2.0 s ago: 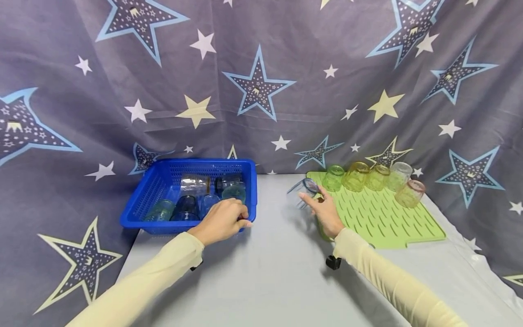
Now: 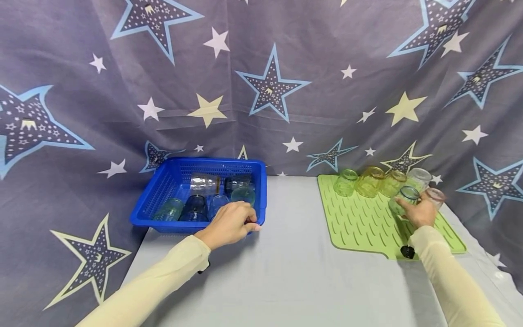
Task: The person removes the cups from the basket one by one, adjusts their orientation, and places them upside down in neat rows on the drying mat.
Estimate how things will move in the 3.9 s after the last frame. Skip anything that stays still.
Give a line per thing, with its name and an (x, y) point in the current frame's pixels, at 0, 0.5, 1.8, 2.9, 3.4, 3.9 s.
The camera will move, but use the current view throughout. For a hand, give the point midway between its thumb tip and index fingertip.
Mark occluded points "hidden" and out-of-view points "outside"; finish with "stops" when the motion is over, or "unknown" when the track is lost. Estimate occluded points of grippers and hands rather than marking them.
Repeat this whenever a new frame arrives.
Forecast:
left hand: (252, 225) (252, 225) (252, 225) (245, 225) (244, 225) (208, 206)
right hand: (398, 194) (399, 198) (355, 205) (281, 218) (251, 222) (252, 222)

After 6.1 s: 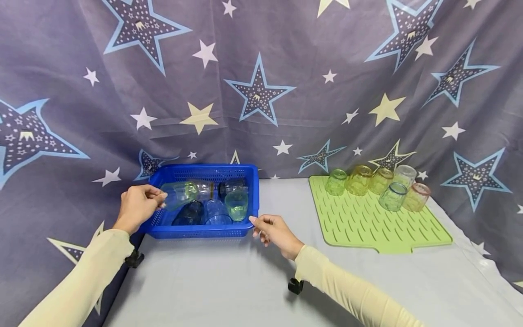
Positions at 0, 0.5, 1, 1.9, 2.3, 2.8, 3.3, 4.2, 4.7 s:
light green glass cup: (179, 193) (202, 196) (229, 207) (265, 202) (284, 196) (311, 192) (343, 194) (367, 198) (368, 197)
left hand: (160, 194) (186, 200) (212, 208) (245, 225) (245, 227) stops
right hand: (245, 223) (245, 222) (247, 215) (267, 199) (285, 195) (313, 187) (342, 186) (365, 189) (366, 191)

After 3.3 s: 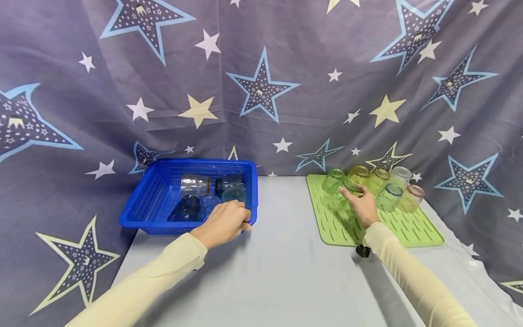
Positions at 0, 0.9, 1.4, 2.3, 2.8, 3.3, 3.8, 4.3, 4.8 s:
light green glass cup: (343, 193) (366, 198) stops
left hand: (242, 226) (242, 227) (243, 227) (244, 224) (244, 225) (238, 218) (220, 212) (189, 210) (166, 210)
right hand: (341, 185) (362, 189) (364, 191) (349, 194) (326, 198) (290, 207) (249, 219) stops

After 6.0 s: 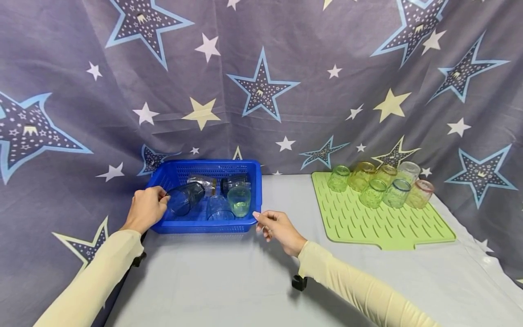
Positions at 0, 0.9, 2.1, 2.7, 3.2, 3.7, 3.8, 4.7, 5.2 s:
smoky gray glass cup: (185, 198) (227, 197) (271, 196) (302, 190) (332, 186) (341, 191) (342, 192) (347, 193) (348, 193)
left hand: (163, 196) (206, 202) (246, 223) stops
right hand: (249, 218) (248, 206) (276, 191) (305, 184) (334, 178) (340, 182) (341, 182) (345, 185) (348, 180)

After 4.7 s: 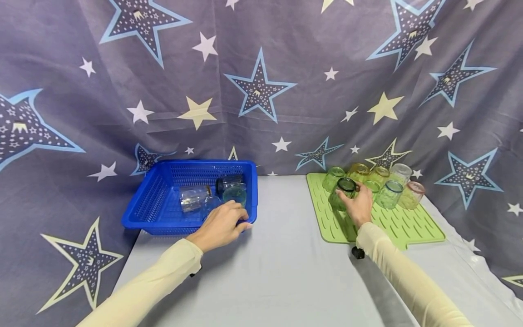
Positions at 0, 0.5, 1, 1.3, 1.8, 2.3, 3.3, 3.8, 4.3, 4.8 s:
left hand: (244, 222) (245, 223) (244, 223) (243, 220) (232, 216) (221, 212) (180, 199) (181, 202) (179, 199) (172, 191)
right hand: (340, 185) (343, 181) (330, 183) (314, 189) (270, 211) (242, 222) stops

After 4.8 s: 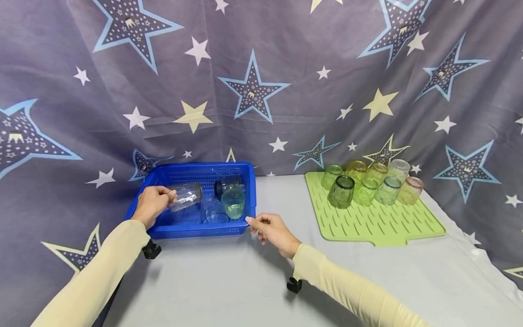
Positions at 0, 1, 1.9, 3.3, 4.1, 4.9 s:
clear glass cup with amber base: (186, 196) (222, 190) (264, 194) (365, 212) (417, 209) (423, 208)
left hand: (171, 194) (201, 193) (241, 218) (242, 224) stops
right hand: (243, 223) (245, 205) (263, 193) (361, 206) (417, 204) (422, 206)

